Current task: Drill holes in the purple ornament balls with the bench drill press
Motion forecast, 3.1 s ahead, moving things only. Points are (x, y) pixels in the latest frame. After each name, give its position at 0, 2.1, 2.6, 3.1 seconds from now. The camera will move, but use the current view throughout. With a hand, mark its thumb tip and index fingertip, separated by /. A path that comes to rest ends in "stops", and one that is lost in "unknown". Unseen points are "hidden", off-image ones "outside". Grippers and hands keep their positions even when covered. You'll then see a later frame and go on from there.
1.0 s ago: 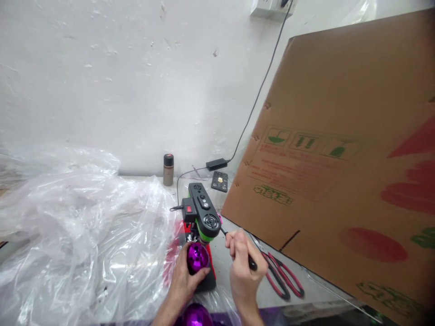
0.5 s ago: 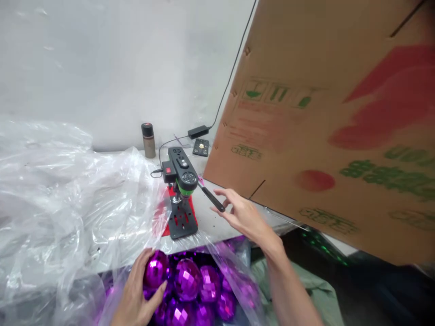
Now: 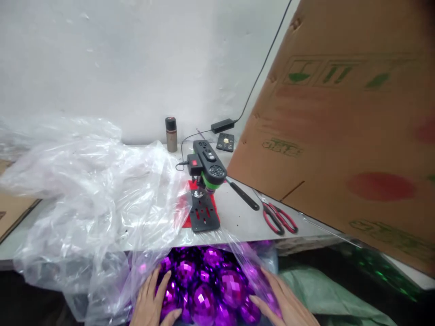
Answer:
clear plastic bag of purple ornaments: (203, 281) (203, 281) (210, 257) (218, 257)
left hand: (171, 305)/(168, 272) (179, 207)/(183, 196) (200, 245)/(202, 250) (208, 242)/(209, 247)
right hand: (257, 292)/(257, 268) (205, 184)/(202, 184) (228, 235)/(217, 230) (237, 230)/(234, 237)

